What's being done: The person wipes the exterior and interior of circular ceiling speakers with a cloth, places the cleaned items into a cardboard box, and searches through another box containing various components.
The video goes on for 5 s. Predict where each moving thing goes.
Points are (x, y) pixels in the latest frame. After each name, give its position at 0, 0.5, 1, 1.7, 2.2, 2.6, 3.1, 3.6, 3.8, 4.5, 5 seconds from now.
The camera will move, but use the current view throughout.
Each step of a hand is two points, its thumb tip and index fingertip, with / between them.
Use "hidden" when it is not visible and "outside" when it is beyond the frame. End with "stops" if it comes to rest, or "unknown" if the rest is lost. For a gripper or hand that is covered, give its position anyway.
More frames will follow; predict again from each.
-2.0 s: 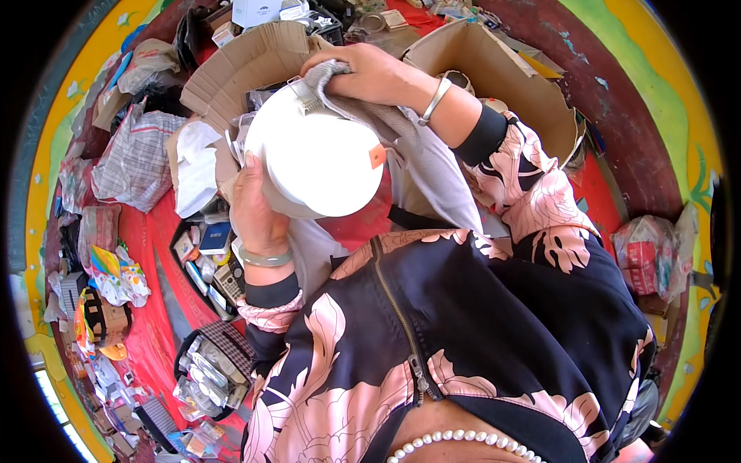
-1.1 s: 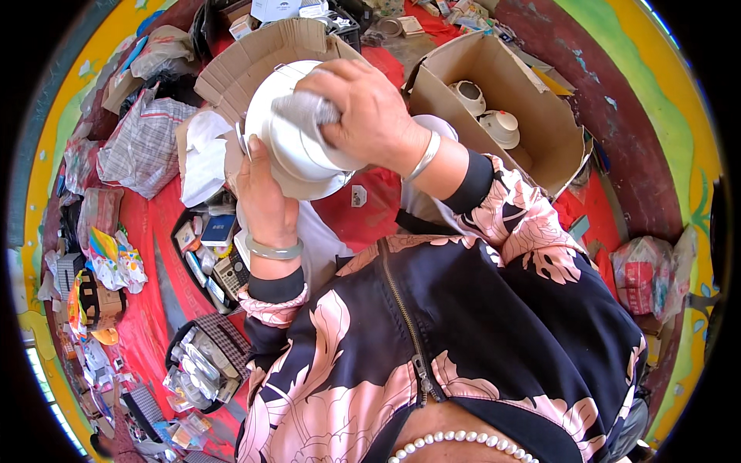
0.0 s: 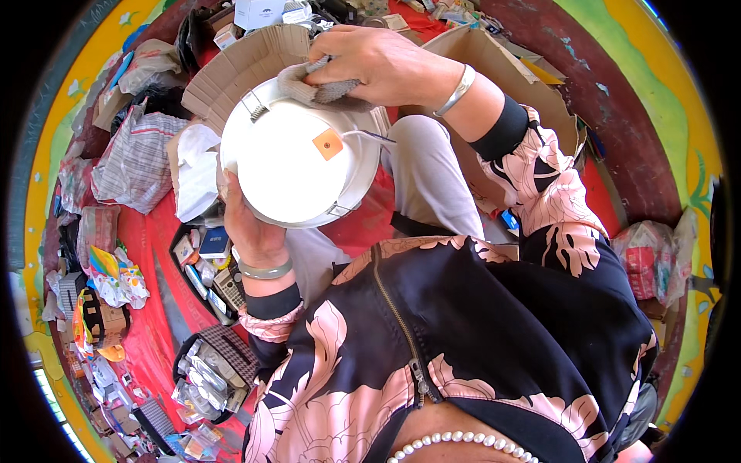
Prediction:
white round ceiling speaker: (299, 153) (276, 146) (257, 145) (240, 127) (234, 134) (252, 133) (234, 133) (238, 141) (254, 128) (285, 132) (281, 140)
grey cleaning cloth: (318, 86) (373, 122) (344, 165) (317, 158) (353, 148) (237, 107) (284, 122) (331, 62) (276, 144) (388, 41) (303, 93)
left hand: (227, 178)/(248, 149) (211, 176)/(226, 148) (204, 179)/(215, 150) (193, 170)/(202, 137) (187, 176)/(200, 142) (206, 163)/(217, 131) (205, 170)/(221, 140) (188, 173)/(202, 144) (214, 151)/(232, 120) (226, 155)/(244, 127) (230, 161)/(246, 131)
right hand: (347, 86)/(316, 80) (368, 126)/(358, 124) (342, 156)/(321, 149) (323, 159)/(300, 142) (353, 120)/(332, 125) (257, 95)/(224, 75) (288, 184)/(258, 173) (335, 68)/(329, 24) (309, 150)/(245, 134) outside (280, 88)/(300, 54)

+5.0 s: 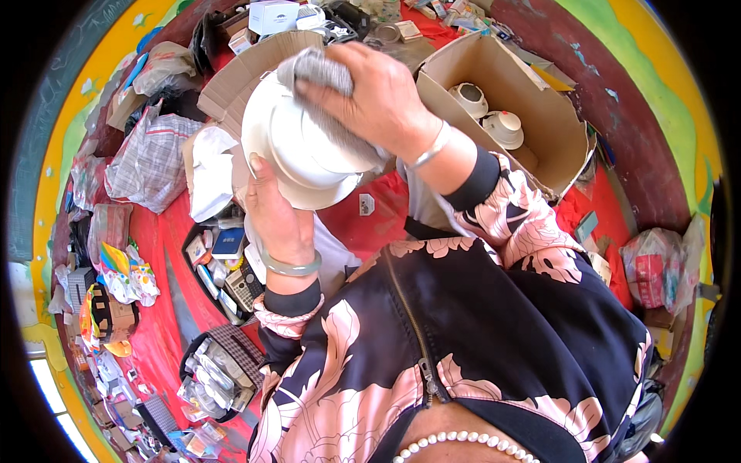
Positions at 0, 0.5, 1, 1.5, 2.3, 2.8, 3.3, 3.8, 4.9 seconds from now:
white round ceiling speaker: (303, 141) (287, 140) (253, 144) (272, 136) (308, 170) (310, 170) (326, 181) (311, 153) (291, 132)
grey cleaning cloth: (326, 97) (329, 78) (357, 176) (371, 131) (379, 117) (372, 114) (374, 142) (382, 65) (319, 110)
left hand: (253, 159)/(269, 131) (226, 169)/(241, 140) (204, 183)/(214, 155) (219, 193)/(226, 159) (231, 192)/(251, 157) (233, 190)/(253, 159) (258, 189)/(279, 170) (251, 170)/(270, 149) (247, 169)/(272, 149)
right hand: (304, 91)/(324, 59) (331, 78)/(307, 40) (358, 161)/(339, 137) (352, 89)/(362, 72) (374, 112)/(365, 91) (377, 102)/(359, 79) (375, 129)/(365, 118) (389, 55)/(383, 37) (286, 189)/(282, 182)

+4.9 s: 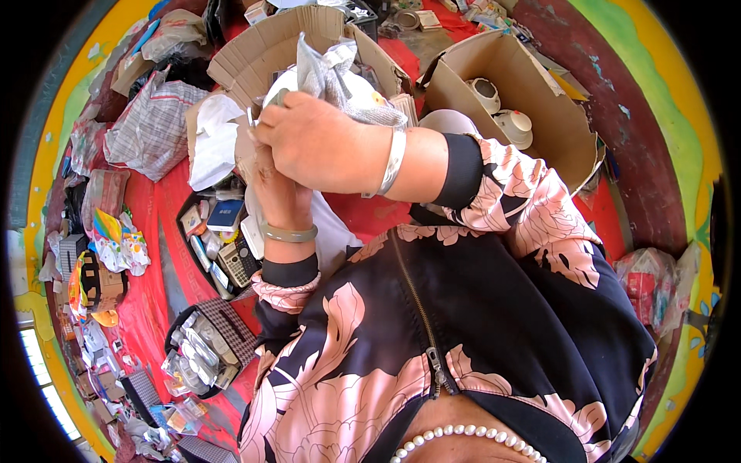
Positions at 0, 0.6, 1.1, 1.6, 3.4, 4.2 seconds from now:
white round ceiling speaker: (303, 104) (262, 123) (264, 107) (277, 114) (244, 94) (248, 100)
grey cleaning cloth: (336, 83) (383, 152) (330, 101) (363, 135) (361, 142) (392, 108)
left hand: (254, 138)/(281, 120) (200, 153)/(218, 125) (209, 141)/(229, 112) (224, 145)/(241, 121) (183, 140)/(193, 108) (198, 139)/(193, 116)
right hand: (294, 162)/(290, 154) (390, 142)/(375, 132) (353, 98)/(338, 78) (358, 97)/(340, 95) (369, 114)/(359, 95) (378, 71)/(376, 67)

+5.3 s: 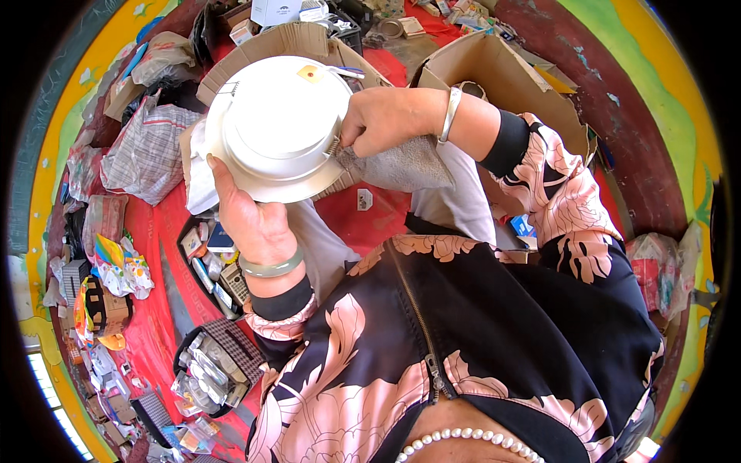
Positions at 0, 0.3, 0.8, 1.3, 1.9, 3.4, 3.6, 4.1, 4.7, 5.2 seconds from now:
white round ceiling speaker: (279, 128) (271, 127) (243, 138) (258, 123) (253, 136) (302, 126) (301, 137) (316, 130) (304, 135) (296, 127)
grey cleaning cloth: (399, 162) (400, 137) (417, 127) (329, 127) (344, 113) (325, 192) (399, 173) (346, 182) (356, 147) (326, 127)
left hand: (219, 157)/(233, 127) (236, 174)/(220, 135) (246, 182)/(210, 147) (235, 161)/(226, 138) (204, 174)/(223, 143) (266, 170)/(285, 155) (254, 165)/(279, 155) (302, 159)/(298, 153) (266, 161)/(286, 157) (255, 165)/(271, 147)
right hand: (365, 145)/(354, 145) (372, 116)/(352, 115) (417, 85)/(402, 78) (323, 125)/(316, 77) (373, 119)/(346, 64) (334, 178)/(303, 158) (376, 153)/(340, 139) (323, 124)/(322, 105) (345, 108)/(321, 85) (293, 179)/(274, 158)

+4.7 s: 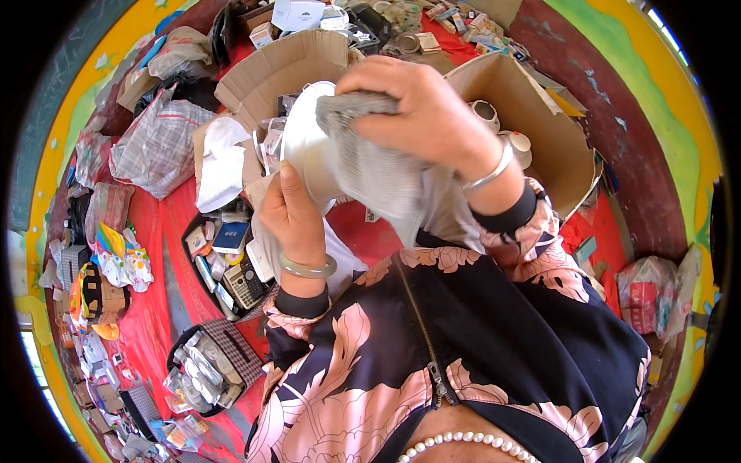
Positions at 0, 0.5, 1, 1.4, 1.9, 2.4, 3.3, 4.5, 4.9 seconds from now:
white round ceiling speaker: (322, 145) (314, 136) (299, 134) (230, 147) (246, 147) (266, 141) (567, 153) (534, 184) (534, 183)
grey cleaning cloth: (373, 160) (342, 138) (367, 158) (409, 186) (369, 93) (355, 177) stops
left hand: (283, 167)/(302, 165) (271, 170)/(287, 154) (232, 162)/(250, 137) (205, 183)/(197, 167) (199, 179)/(211, 159) (253, 153)/(274, 133) (282, 117)/(305, 116) (299, 136)/(316, 137) (303, 139)/(321, 140)
right hand: (369, 122)/(346, 97) (310, 187)/(292, 165) (353, 212)/(332, 197) (432, 149)/(413, 145) (393, 78)/(385, 77) (393, 133)/(377, 126) (580, 159)/(576, 158) (516, 189)/(517, 190) (519, 194)/(519, 194)

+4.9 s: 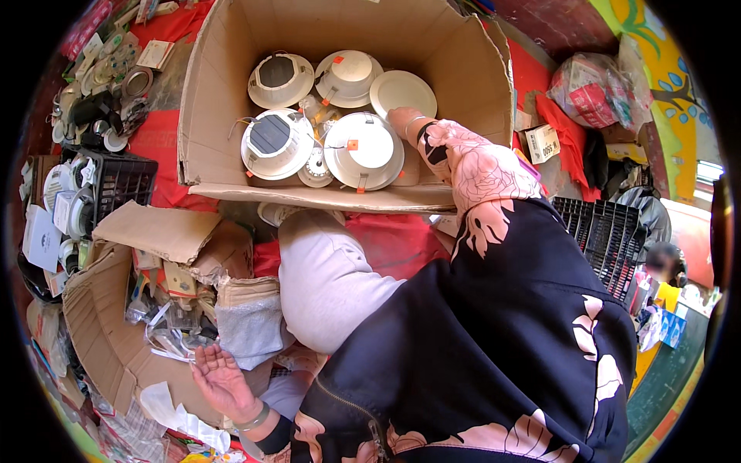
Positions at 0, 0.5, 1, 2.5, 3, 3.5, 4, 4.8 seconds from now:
left hand: (191, 367)/(199, 349) (194, 369)/(202, 350) (190, 372)/(202, 365) (265, 363)/(261, 354) stops
right hand: (397, 125)/(396, 123) (395, 131)/(396, 129) (404, 97)/(408, 94) (217, 258)/(210, 259) (234, 263)/(222, 264) (230, 257)/(222, 253) (228, 240)/(227, 235) (230, 253)/(231, 252)

